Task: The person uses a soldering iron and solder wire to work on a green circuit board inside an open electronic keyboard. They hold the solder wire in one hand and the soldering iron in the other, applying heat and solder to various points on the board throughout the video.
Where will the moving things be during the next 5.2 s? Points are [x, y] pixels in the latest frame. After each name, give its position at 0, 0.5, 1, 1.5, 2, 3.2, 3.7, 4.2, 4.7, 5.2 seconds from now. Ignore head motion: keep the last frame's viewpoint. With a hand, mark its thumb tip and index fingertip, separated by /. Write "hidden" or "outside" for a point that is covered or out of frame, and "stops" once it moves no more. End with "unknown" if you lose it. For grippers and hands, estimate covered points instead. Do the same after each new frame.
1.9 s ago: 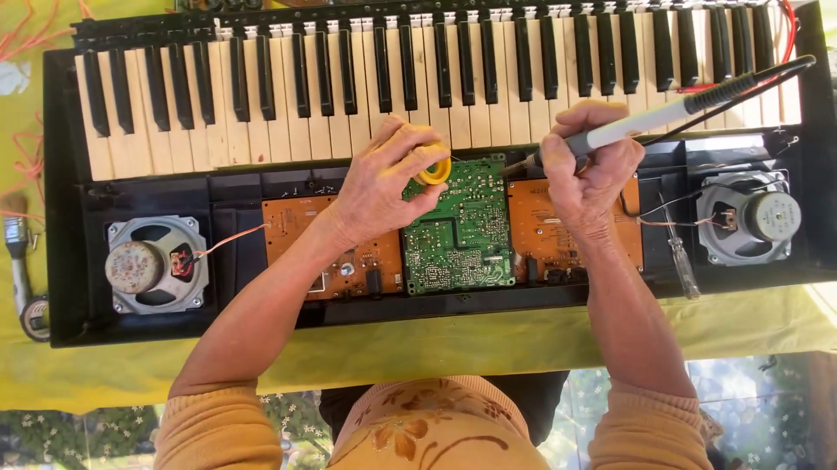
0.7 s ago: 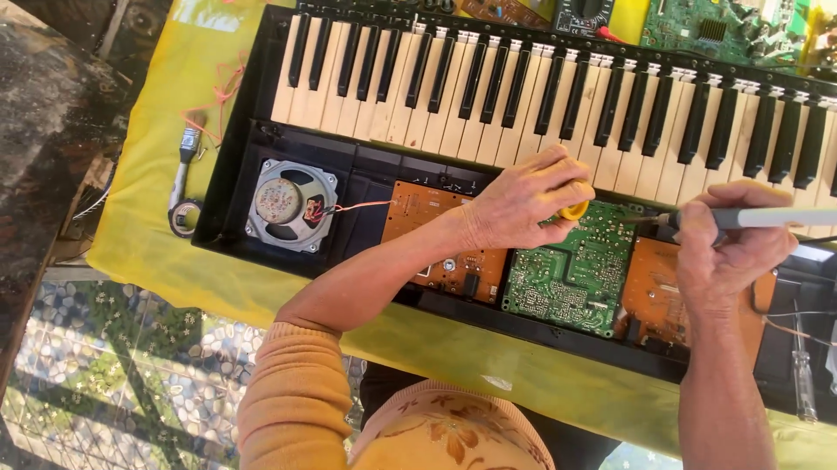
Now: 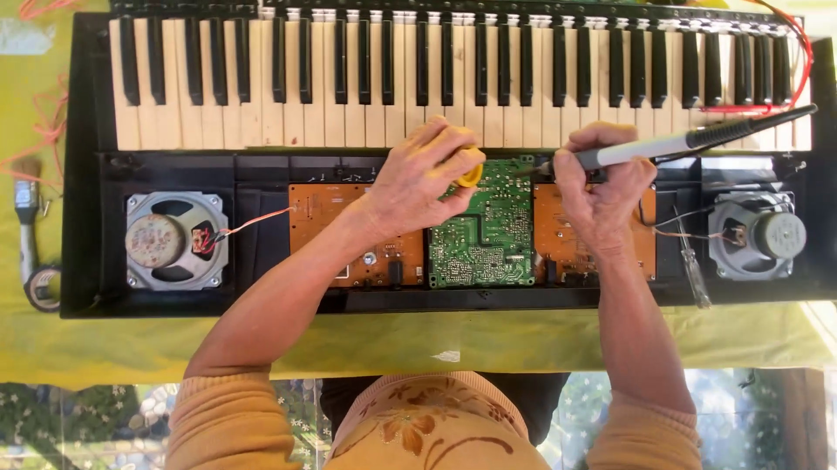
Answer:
white and grey soldering iron: [641, 150] [631, 162] [637, 174] [630, 175] [630, 176] [628, 177] [627, 177] [639, 170] stops
right hand: [561, 146]/[575, 142] [556, 158]/[574, 152] [556, 164]/[575, 157] [551, 162]/[569, 160] [553, 164]/[569, 162] [555, 169]/[567, 165] [554, 169]/[567, 166] [565, 161]/[578, 155] stops

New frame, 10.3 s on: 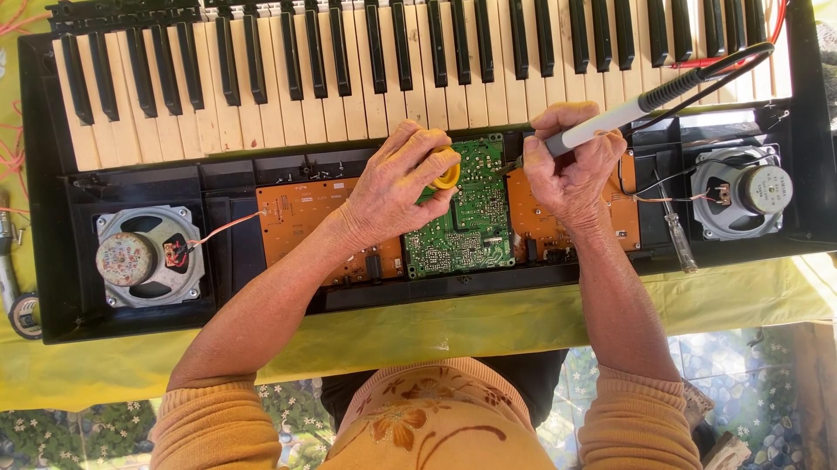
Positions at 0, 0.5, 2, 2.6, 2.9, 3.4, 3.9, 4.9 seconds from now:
white and grey soldering iron: [604, 123] [602, 124] [587, 199] [588, 195] [591, 192] [590, 197] stops
yellow solder wire spool: [443, 170] [442, 169] [407, 191] stops
left hand: [450, 180]/[458, 160] [449, 179]/[457, 161] [416, 197]/[421, 181] stops
right hand: [528, 137]/[540, 127] [526, 136]/[539, 126] [505, 189]/[523, 181] [509, 186]/[525, 181] [514, 187]/[529, 178] [512, 188]/[528, 181] [513, 189]/[527, 182] [509, 193]/[525, 187]

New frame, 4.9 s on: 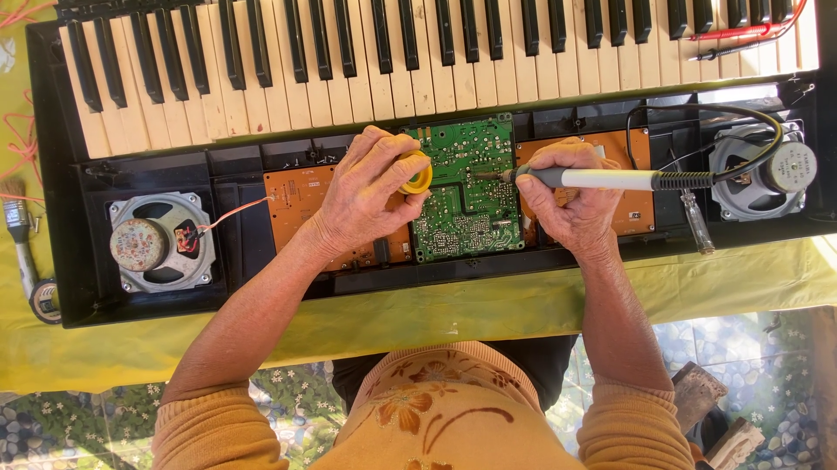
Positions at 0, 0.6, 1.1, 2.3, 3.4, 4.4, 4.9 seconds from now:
white and grey soldering iron: [605, 179] [606, 179] [610, 179] [607, 182] [605, 181] [572, 168] [568, 169]
yellow solder wire spool: [413, 172] [414, 173] [414, 177] [416, 181] [416, 180] [396, 193] [387, 195]
left hand: [422, 181]/[428, 164] [423, 180]/[429, 163] [422, 184]/[430, 169] [424, 187]/[431, 174] [424, 187]/[432, 172] [401, 200]/[410, 185] [394, 202]/[398, 186]
right hand: [521, 173]/[537, 166] [521, 172]/[537, 165] [526, 172]/[541, 168] [522, 176]/[537, 171] [523, 177]/[536, 171] [488, 172]/[502, 168] [488, 174]/[499, 169]

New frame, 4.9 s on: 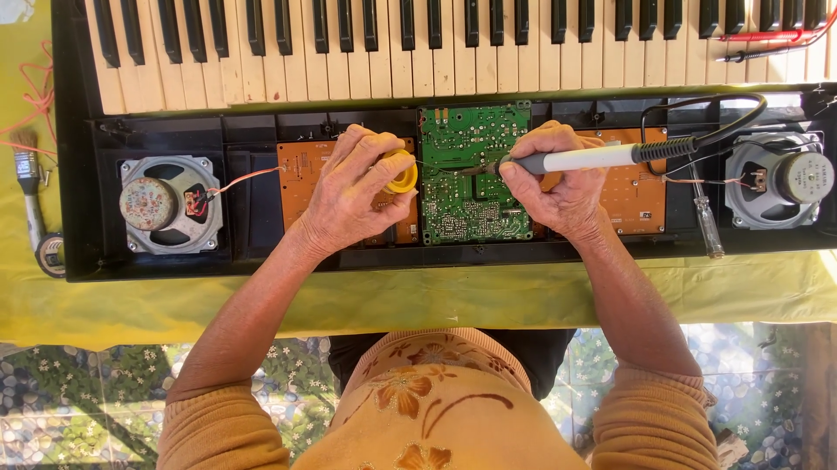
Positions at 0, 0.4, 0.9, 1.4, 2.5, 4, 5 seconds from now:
yellow solder wire spool: [399, 172] [400, 173] [400, 173] [400, 173] [404, 185] [437, 188] [436, 188]
left hand: [405, 180]/[411, 163] [409, 179]/[414, 161] [409, 179]/[414, 163] [411, 179]/[415, 164] [414, 192]/[420, 178] [443, 197]/[451, 183] [441, 195]/[451, 182]
right hand: [502, 158]/[515, 154] [500, 159]/[513, 154] [500, 160]/[513, 155] [499, 161]/[512, 156] [498, 173]/[509, 170] [517, 162]/[530, 164] [517, 160]/[527, 161]

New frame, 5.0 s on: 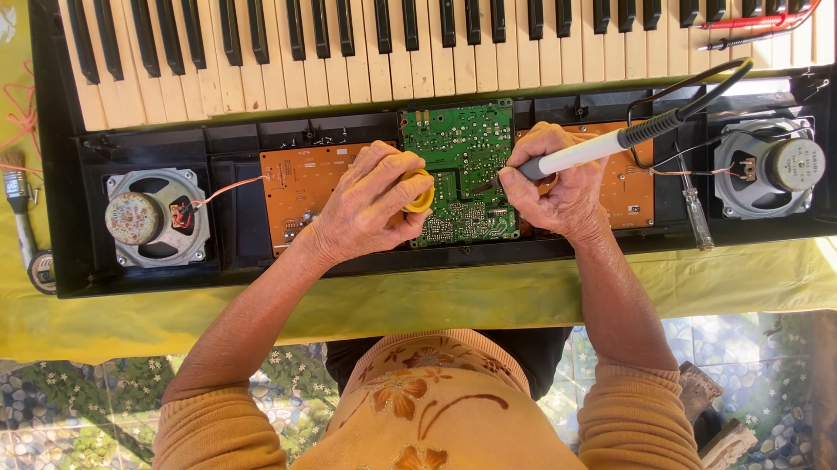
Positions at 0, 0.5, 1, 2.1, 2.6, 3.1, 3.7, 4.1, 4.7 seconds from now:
white and grey soldering iron: [578, 154] [577, 153] [577, 153] [577, 154] [574, 152] [588, 137] [553, 85] [544, 99] [556, 101]
yellow solder wire spool: [416, 192] [416, 192] [416, 191] [415, 189] [416, 189] [385, 154] [391, 117] [380, 121] [387, 128]
left hand: [422, 198]/[430, 185] [422, 200]/[431, 186] [422, 198]/[430, 185] [423, 196]/[431, 183] [422, 194]/[431, 181] [398, 164]/[397, 143] [400, 126]/[404, 95] [388, 135]/[393, 109] [395, 139]/[397, 116]
right hand: [496, 161]/[506, 162] [496, 162]/[507, 164] [498, 163]/[508, 165] [497, 160]/[508, 162] [498, 163]/[509, 165] [506, 130]/[514, 128] [482, 93]/[512, 75] [472, 105]/[486, 102] [479, 100]/[491, 98]

